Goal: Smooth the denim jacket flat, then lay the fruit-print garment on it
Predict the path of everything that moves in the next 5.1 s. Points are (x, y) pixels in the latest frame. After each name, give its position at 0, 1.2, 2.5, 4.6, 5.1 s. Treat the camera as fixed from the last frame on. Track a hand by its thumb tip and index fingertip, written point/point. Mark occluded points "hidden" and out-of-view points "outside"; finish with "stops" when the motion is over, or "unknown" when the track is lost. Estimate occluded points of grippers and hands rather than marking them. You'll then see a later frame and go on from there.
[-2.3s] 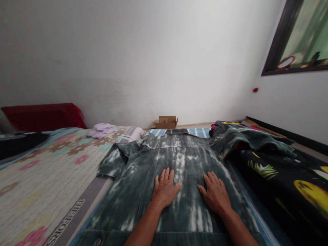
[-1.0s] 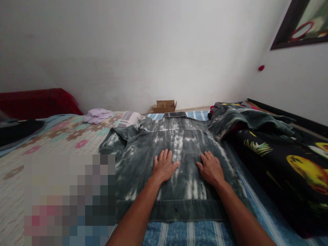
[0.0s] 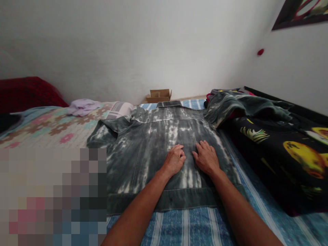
left hand: (183, 158)/(185, 159) (178, 148)/(181, 146) (175, 153)/(180, 149) (189, 108)/(193, 109) (195, 95)/(197, 97)

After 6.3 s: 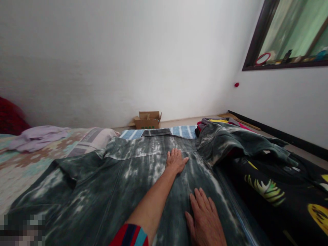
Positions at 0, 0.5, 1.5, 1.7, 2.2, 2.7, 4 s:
left hand: (188, 157)/(180, 151) (189, 153)/(182, 148) (174, 150)/(168, 146) (174, 152)/(172, 149) (178, 167)/(180, 167) (180, 167)/(183, 170) (179, 164)/(180, 169)

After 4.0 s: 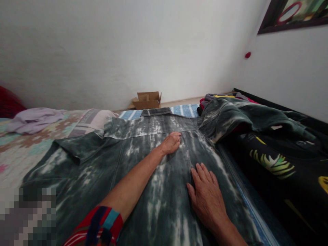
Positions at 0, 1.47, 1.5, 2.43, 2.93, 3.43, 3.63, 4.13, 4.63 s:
left hand: (179, 142)/(179, 146) (176, 147)/(176, 149) (176, 149)/(176, 151) outside unknown
right hand: (191, 184)/(191, 170) (191, 184)/(191, 171) (191, 184)/(191, 171) (192, 182)/(194, 174) (194, 183)/(194, 175) (194, 185)/(192, 176) stops

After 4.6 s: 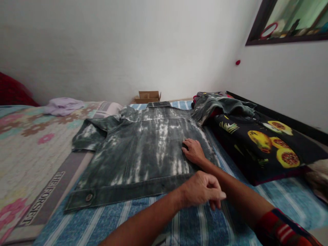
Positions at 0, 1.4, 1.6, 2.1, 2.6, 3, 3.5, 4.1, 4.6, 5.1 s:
left hand: (227, 198)/(222, 198) (172, 156)/(162, 146) (171, 155)/(162, 146) (170, 155)/(161, 146) (170, 147)/(162, 141) (171, 137)/(161, 131) (172, 139)/(162, 133) (170, 138)/(162, 134) (143, 131)/(141, 128) (139, 129)/(132, 126)
right hand: (183, 148)/(182, 145) (183, 151)/(182, 146) (183, 150)/(182, 146) (184, 149)/(187, 143) (183, 147)/(187, 142) (183, 148)/(189, 139) (187, 148)/(194, 140) (188, 143)/(192, 137) stops

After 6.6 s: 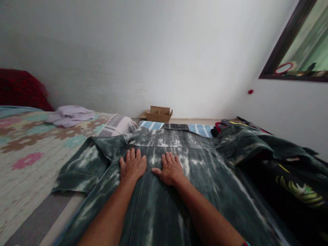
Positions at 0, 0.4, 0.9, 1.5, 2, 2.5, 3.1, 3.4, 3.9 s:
left hand: (143, 157)/(138, 150) (143, 158)/(137, 151) (143, 159)/(139, 152) (150, 147)/(151, 146) (149, 139)/(146, 138) (155, 140)/(151, 137) unknown

